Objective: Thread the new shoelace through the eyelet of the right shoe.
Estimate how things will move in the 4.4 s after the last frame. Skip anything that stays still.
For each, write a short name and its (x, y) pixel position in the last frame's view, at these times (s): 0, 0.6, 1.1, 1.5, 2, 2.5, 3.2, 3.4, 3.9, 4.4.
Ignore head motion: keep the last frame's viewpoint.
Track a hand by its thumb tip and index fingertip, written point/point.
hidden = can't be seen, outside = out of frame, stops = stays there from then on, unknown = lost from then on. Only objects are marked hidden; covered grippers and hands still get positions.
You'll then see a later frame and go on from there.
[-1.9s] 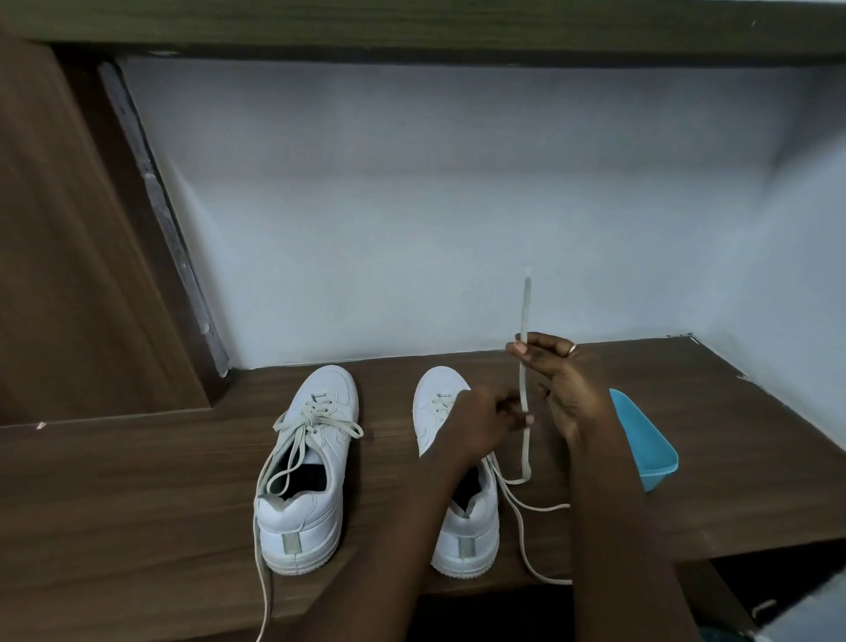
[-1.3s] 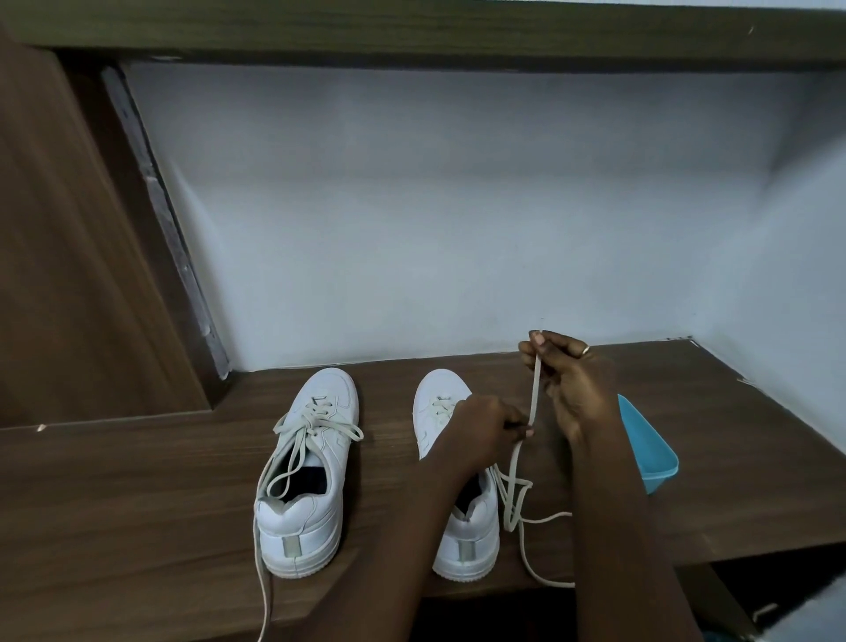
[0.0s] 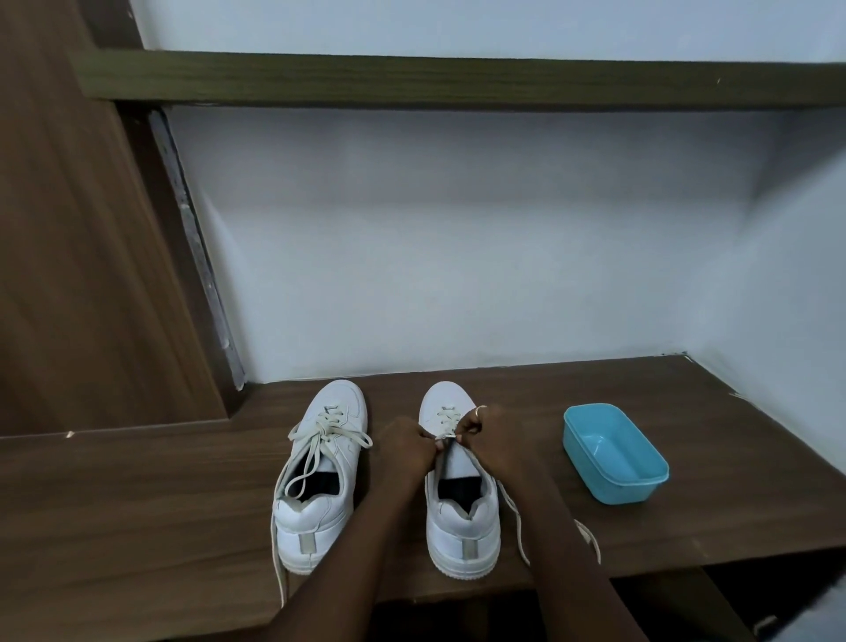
left hand: (439, 447)/(436, 465) (421, 444)/(423, 450) (408, 433)/(419, 430) (399, 391)/(397, 392) (351, 401)/(342, 414) (396, 401)/(395, 404) (363, 414)/(357, 435) (326, 402)/(329, 421) (395, 414)/(398, 396) (427, 432)/(425, 432)
right hand: (465, 434)/(455, 437) (454, 423)/(452, 430) (459, 447)/(447, 435) (470, 452)/(474, 438) (503, 424)/(502, 427) (497, 410)/(495, 416) (496, 417)/(477, 418) (499, 422)/(479, 425) (475, 426)/(460, 429) (471, 431)/(462, 438)

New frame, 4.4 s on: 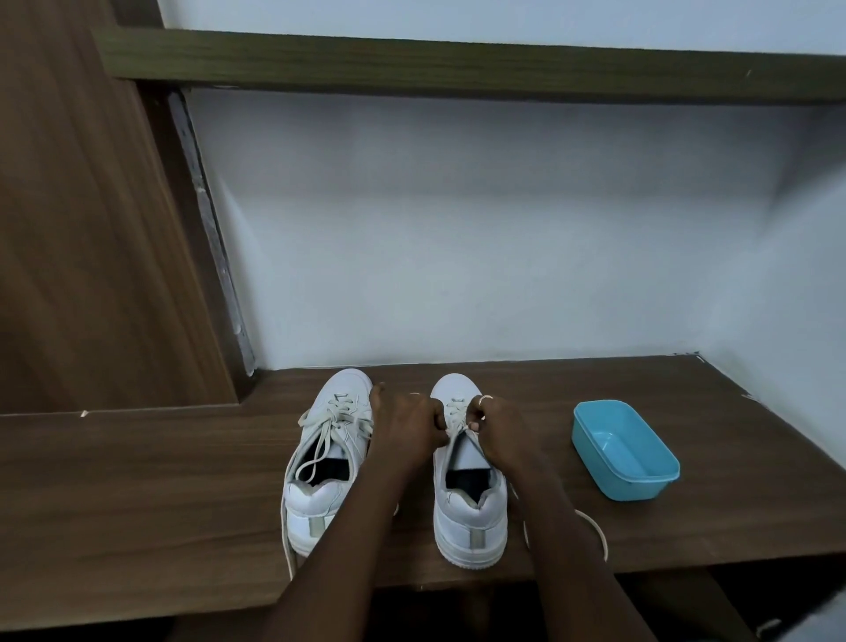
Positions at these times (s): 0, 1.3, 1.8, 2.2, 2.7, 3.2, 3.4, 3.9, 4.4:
white sneaker: (468, 473) (468, 473) (468, 473) (467, 472) (466, 442) stops
off-white shoelace: (459, 418) (462, 419) (461, 418) (462, 414) (462, 417) (478, 405) (488, 380) (506, 272) (501, 253)
right hand: (481, 423)/(473, 429) (509, 436)/(503, 441) (473, 436)/(489, 446) (469, 421)/(465, 416) (482, 419)/(485, 417) (477, 355)/(481, 351) (490, 272)/(497, 263) (526, 19)/(538, 8) outside

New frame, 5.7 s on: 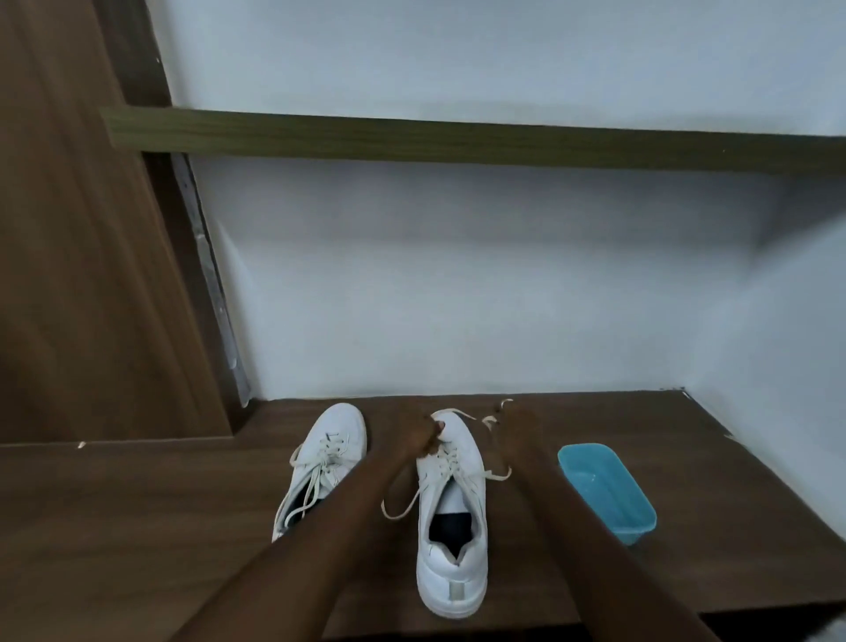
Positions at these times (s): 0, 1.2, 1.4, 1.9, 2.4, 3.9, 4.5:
off-white shoelace: (449, 459) (449, 461) (449, 456) (419, 443) (446, 448) stops
left hand: (437, 427)/(434, 443) (439, 457)/(437, 471) (455, 454)/(451, 460) (451, 456)/(450, 458) (452, 453)/(444, 478) (451, 456)/(435, 440) (455, 465)/(437, 445)
right hand: (499, 422)/(494, 420) (473, 469)/(472, 471) (456, 446)/(460, 448) (417, 439)/(419, 437) (456, 449)/(461, 454) (460, 467)/(455, 462) (464, 452)/(451, 450)

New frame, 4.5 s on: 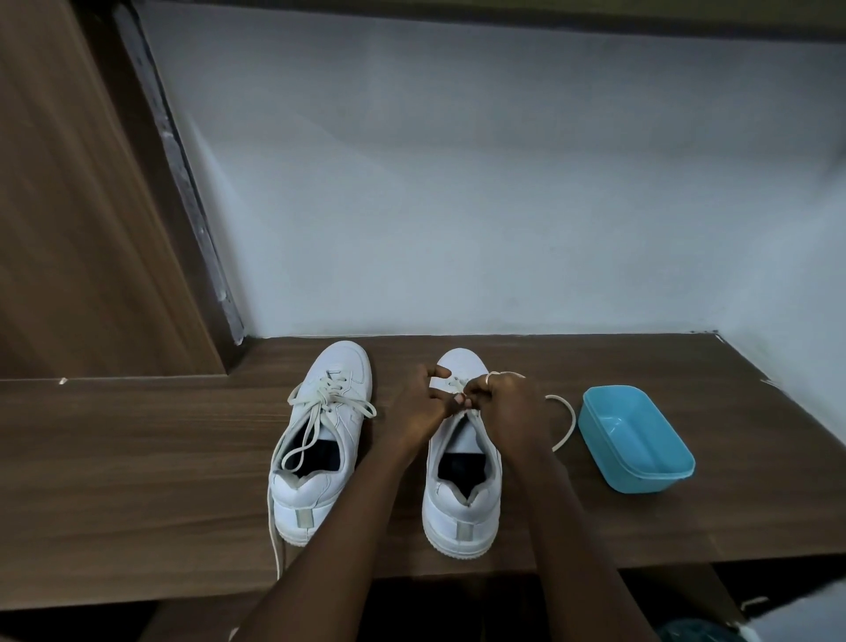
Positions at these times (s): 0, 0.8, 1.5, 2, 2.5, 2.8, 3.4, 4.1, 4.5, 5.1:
off-white shoelace: (460, 390) (472, 399) (479, 393) (462, 401) (452, 395) (457, 388) (465, 405) stops
left hand: (472, 404)/(452, 382) (463, 399)/(455, 402) (481, 390)/(463, 424) (446, 372)/(443, 387) (386, 293)/(383, 310) (383, 303)/(358, 302) (444, 406)/(448, 402) (451, 413)/(442, 448) (454, 407)/(452, 434) (442, 367)/(459, 377)
right hand: (483, 390)/(467, 388) (475, 399)/(475, 416) (484, 402)/(479, 410) (480, 404)/(477, 413) (486, 402)/(481, 413) (493, 403)/(488, 413) (486, 399)/(474, 408) (494, 420)/(509, 435) unknown

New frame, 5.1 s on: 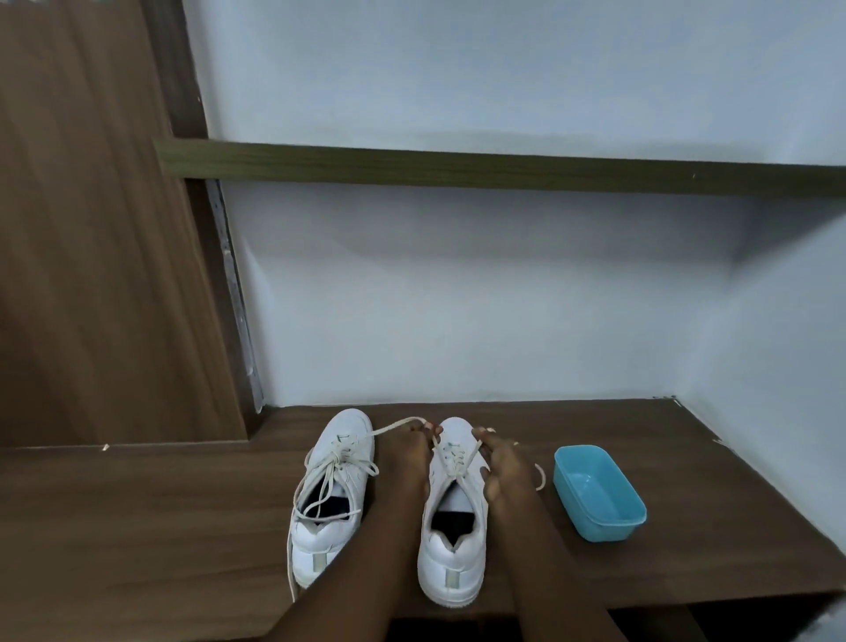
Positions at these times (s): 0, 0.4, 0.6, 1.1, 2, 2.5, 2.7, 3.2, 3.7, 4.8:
off-white shoelace: (453, 459) (469, 405) (479, 363) (478, 342) (458, 465) (454, 463) (455, 463) (458, 462) (469, 454) (465, 447)
left hand: (434, 429)/(447, 437) (448, 298)/(460, 298) (462, 234)/(477, 234) (479, 135)/(488, 136) (443, 365)/(432, 357) (458, 498)/(440, 483) (424, 488)/(429, 488) (448, 428)/(458, 424) (470, 444)/(477, 452) (455, 430)/(460, 437)
right hand: (472, 432)/(477, 430) (480, 310)/(485, 304) (489, 242)/(491, 241) (499, 148)/(498, 145) (537, 378)/(520, 373) (482, 484)/(468, 478) (488, 488)/(483, 489) (498, 464)/(507, 472) (469, 429)/(466, 425) (476, 435)/(477, 431)

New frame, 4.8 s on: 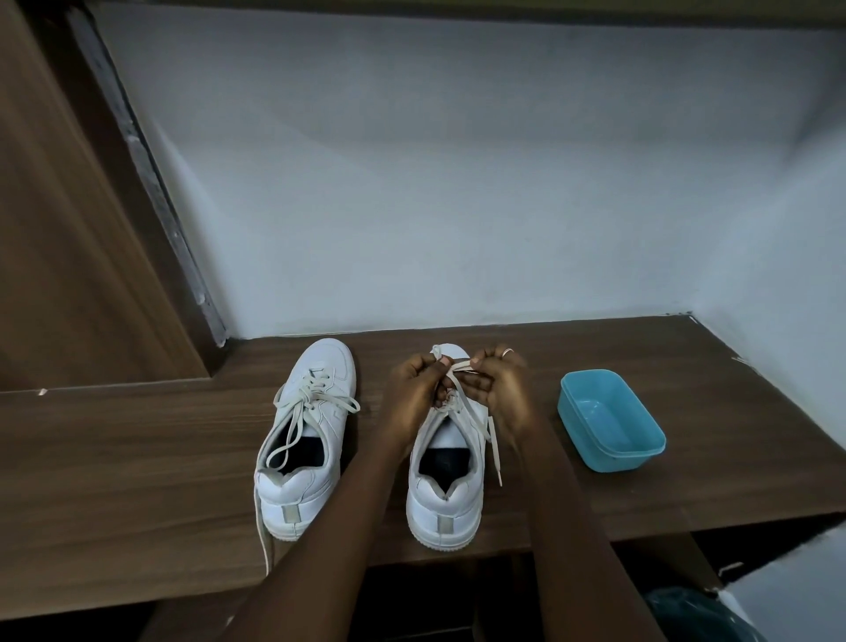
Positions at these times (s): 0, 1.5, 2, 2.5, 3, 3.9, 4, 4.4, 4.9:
white sneaker: (446, 449) (446, 449) (446, 449) (446, 449) (446, 449) (452, 481) (451, 496) (442, 498) (413, 386)
white sneaker: (304, 438) (304, 438) (304, 438) (304, 438) (304, 438) (304, 438) (304, 438) (287, 461) (334, 391)
off-white shoelace: (459, 380) (462, 397) (452, 395) (452, 396) (450, 394) (452, 386) stops
left hand: (446, 361)/(452, 369) (462, 376)/(471, 348) (422, 373)/(439, 389) (416, 388)/(425, 405) (415, 396)/(426, 415) (415, 455)/(431, 439) (409, 495)/(418, 494) (330, 511)/(324, 446) (354, 459)/(361, 452)
right hand: (472, 366)/(473, 361) (468, 390)/(458, 384) (503, 380)/(491, 388) (500, 389)/(495, 394) (499, 387)/(494, 390) (416, 500)/(422, 491) (421, 507)/(424, 488) (427, 505)/(423, 478) (408, 443)/(399, 436)

